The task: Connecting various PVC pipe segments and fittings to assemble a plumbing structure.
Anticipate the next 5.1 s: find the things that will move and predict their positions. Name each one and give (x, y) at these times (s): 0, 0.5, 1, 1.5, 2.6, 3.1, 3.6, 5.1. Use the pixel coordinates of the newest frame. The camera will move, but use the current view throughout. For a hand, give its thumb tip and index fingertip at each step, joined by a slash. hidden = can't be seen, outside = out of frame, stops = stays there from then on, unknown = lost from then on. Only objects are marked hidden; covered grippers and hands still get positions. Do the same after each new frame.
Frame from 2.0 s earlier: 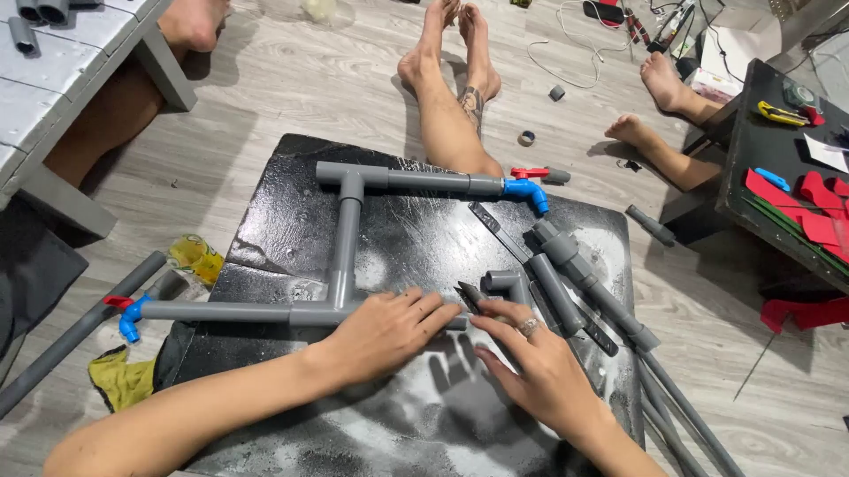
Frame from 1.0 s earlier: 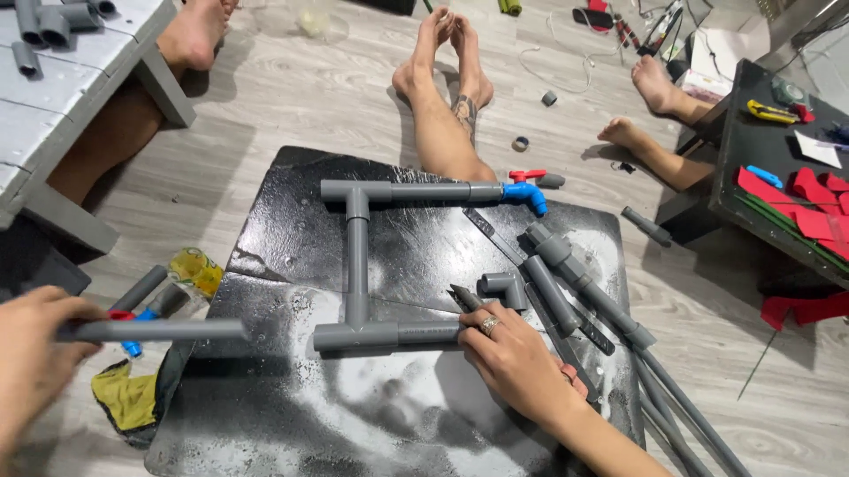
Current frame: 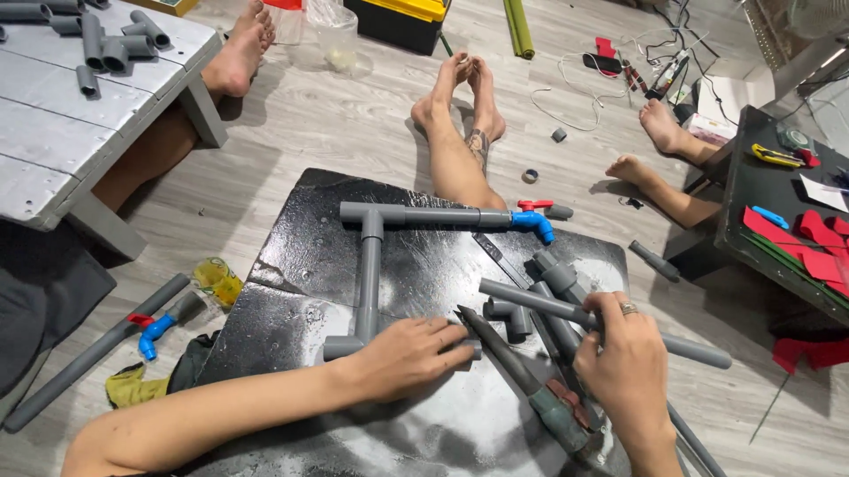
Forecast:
H-shaped gray pipe assembly with blue tap: (369, 281) (350, 278) (348, 279) (347, 281) (364, 284) (365, 284) (364, 286) (367, 293)
thin straight gray pipe: (604, 323) (572, 352) (570, 354) (578, 365) (483, 365) (423, 356) (302, 360) (172, 278)
left hand: (453, 355)/(469, 342) (446, 368)/(457, 338) (444, 367)/(455, 347) (445, 368)/(456, 340) (436, 384)/(461, 347) (439, 370)/(468, 338) (428, 367)/(458, 341) (125, 314)/(126, 285)
right hand: (598, 340)/(590, 304) (510, 357)/(555, 358) (506, 361)/(558, 367) (507, 355)/(559, 365) (484, 389)/(473, 357) (515, 371)/(510, 342) (492, 390)/(474, 351) (468, 384)/(458, 358)

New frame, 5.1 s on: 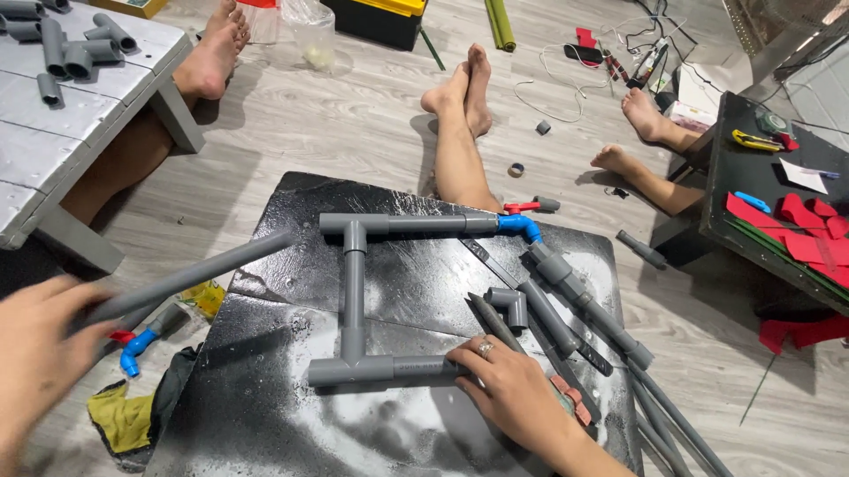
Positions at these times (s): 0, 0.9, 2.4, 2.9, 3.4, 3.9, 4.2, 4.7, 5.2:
H-shaped gray pipe assembly with blue tap: (354, 295) (348, 295) (342, 283) (339, 281) (337, 288) (333, 289) (336, 288) (346, 295) (346, 295)
thin straight gray pipe: (153, 291) (555, 323) (582, 340) (489, 353) (475, 357) (462, 357) (375, 361) (340, 367) (307, 373)
left hand: (105, 331)/(104, 302) (441, 355)/(454, 338) (444, 372)/(461, 337) (436, 368)/(452, 337) (439, 370)/(459, 338) (437, 369)/(459, 339) (441, 373)/(457, 331) (359, 386)/(377, 346) (321, 393)/(310, 350)
right hand: (462, 381)/(450, 356) (532, 323)/(508, 285) (485, 346)/(541, 348) (496, 371)/(472, 314) (506, 366)/(503, 340) (536, 371)/(532, 340) (487, 375)/(484, 350) (492, 385)/(474, 357) (453, 384)/(469, 358)

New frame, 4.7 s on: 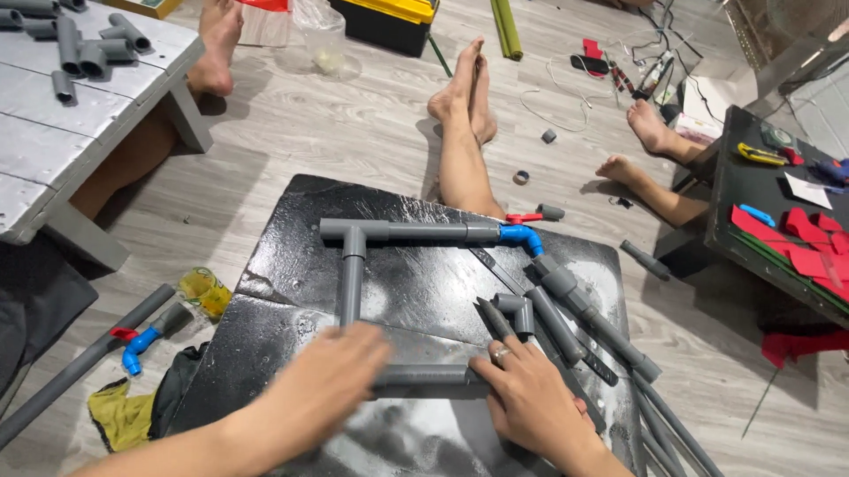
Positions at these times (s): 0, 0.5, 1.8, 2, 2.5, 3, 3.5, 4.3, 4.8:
thin straight gray pipe: (341, 370) (307, 375) (493, 385) (472, 388) (623, 358) (526, 340) (521, 331) (689, 266) (699, 298)
left hand: (360, 390)/(379, 350) (321, 396)/(312, 352) (429, 414)/(484, 378) (436, 409)/(479, 379) (435, 401)/(474, 369) (453, 390)/(438, 330) (420, 323)/(425, 305) (422, 343)/(424, 286) (423, 345)/(427, 293)
right hand: (493, 392)/(475, 364) (454, 390)/(470, 364) (564, 383)/(561, 371) (494, 391)/(492, 373) (632, 373)/(623, 350) (547, 357)/(531, 322) (544, 343)/(537, 309) (667, 324)/(736, 268) (672, 298)/(675, 279)

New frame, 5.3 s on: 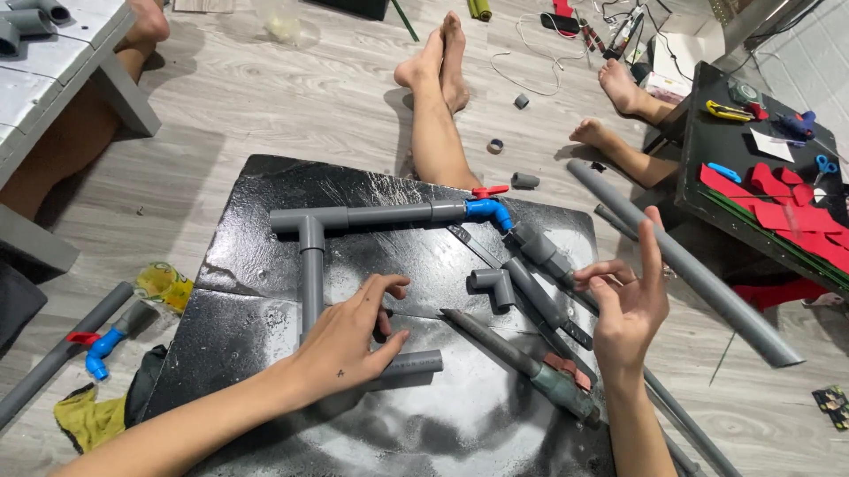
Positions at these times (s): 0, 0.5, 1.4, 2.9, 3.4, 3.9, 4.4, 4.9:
thin straight gray pipe: (677, 257) (652, 235) (570, 294) (484, 303) (476, 300) (455, 324) stops
pointed pipe with red-handled valve: (523, 364) (523, 364) (523, 364) (523, 364) (521, 353) (530, 343) (550, 337) (602, 307)
left hand: (397, 334)/(402, 280) (399, 336)/(403, 283) (403, 335)/(408, 297) (348, 303)/(381, 246) (360, 303)/(379, 258) (410, 334)/(406, 308) (409, 347)/(409, 333) (399, 337)/(390, 334)
right hand: (597, 286)/(645, 222) (658, 299)/(632, 224) (571, 300)/(570, 257) (509, 321)/(510, 301) (486, 337)/(491, 321) (496, 346)/(475, 318) (514, 334)/(488, 332) (551, 312)/(536, 310)

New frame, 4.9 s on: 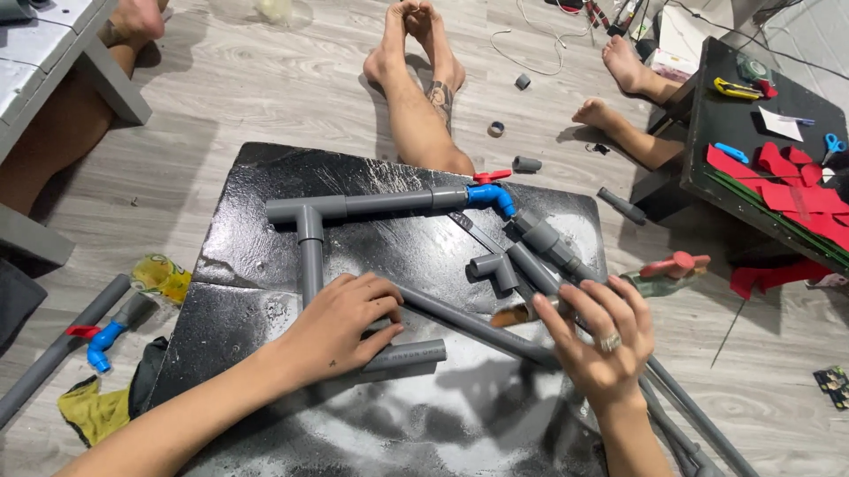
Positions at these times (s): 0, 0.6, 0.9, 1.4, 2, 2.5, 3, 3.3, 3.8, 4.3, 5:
H-shaped gray pipe assembly with blue tap: (312, 281) (312, 281) (308, 289) (309, 287) (306, 286) (323, 291) (311, 293) (307, 293) (327, 310) (315, 333) (380, 236)
pointed pipe with red-handled valve: (604, 294) (536, 357) (516, 372) (519, 383) stops
short gray pipe with end cap: (536, 273) (536, 273) (536, 273) (536, 273) (562, 278) (421, 274) (193, 207) (177, 212) (181, 229) (160, 266) (264, 222)
left hand: (398, 327)/(389, 324) (364, 274)/(360, 270) (325, 220)/(320, 194) (318, 233)/(319, 191) (334, 226)/(319, 187) (384, 260)/(411, 236) (221, 215)/(192, 193) (203, 233)/(166, 194) (207, 244)/(216, 207) (294, 266)/(294, 177) (284, 190)/(307, 181)
right hand: (552, 300)/(536, 298) (504, 347)/(504, 302) (491, 365)/(485, 320) (516, 312)/(503, 300) (571, 308)/(579, 285) (438, 319)/(436, 262) (386, 218)/(374, 194) (397, 202)/(381, 173) (415, 197)/(398, 173) (406, 212)/(381, 184) (645, 197)/(665, 147)

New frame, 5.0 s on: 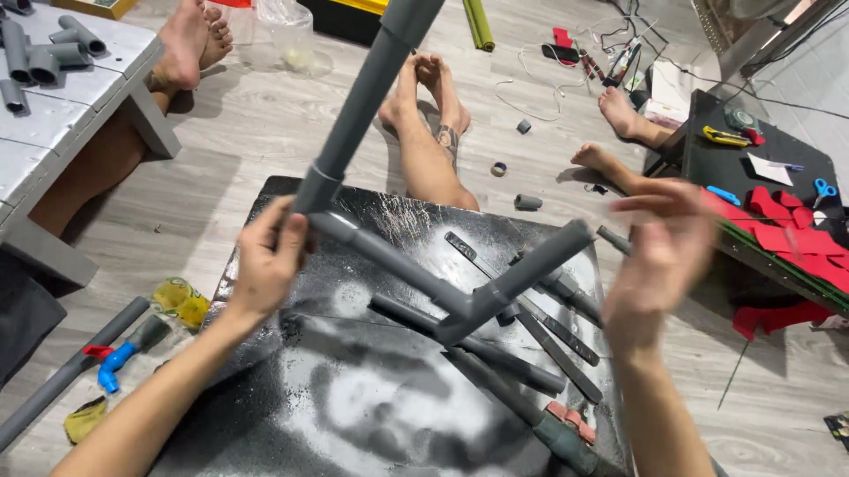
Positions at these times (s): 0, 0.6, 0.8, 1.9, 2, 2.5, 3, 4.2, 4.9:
H-shaped gray pipe assembly with blue tap: (391, 261) (432, 263) (425, 265) (423, 270) (423, 271) (425, 274) (422, 275) (420, 234) (425, 260)
short gray pipe with end cap: (285, 245) (333, 278) (329, 277) hidden hidden hidden hidden (332, 300) hidden
left hand: (305, 216)/(325, 209) (342, 241)/(367, 238) (337, 226)/(359, 253) (351, 224)/(357, 259) (356, 218)/(357, 255) (363, 221)/(358, 260) (358, 216)/(358, 261) (336, 205)/(353, 255) (367, 259)/(375, 270)
right hand: (641, 228)/(658, 183) (472, 287)/(500, 268) (467, 305)/(480, 263) (467, 309)/(485, 290) (467, 308)/(484, 291) (480, 322)/(496, 302) (474, 317)/(496, 304) (662, 234)/(618, 193) (453, 284)/(445, 250)

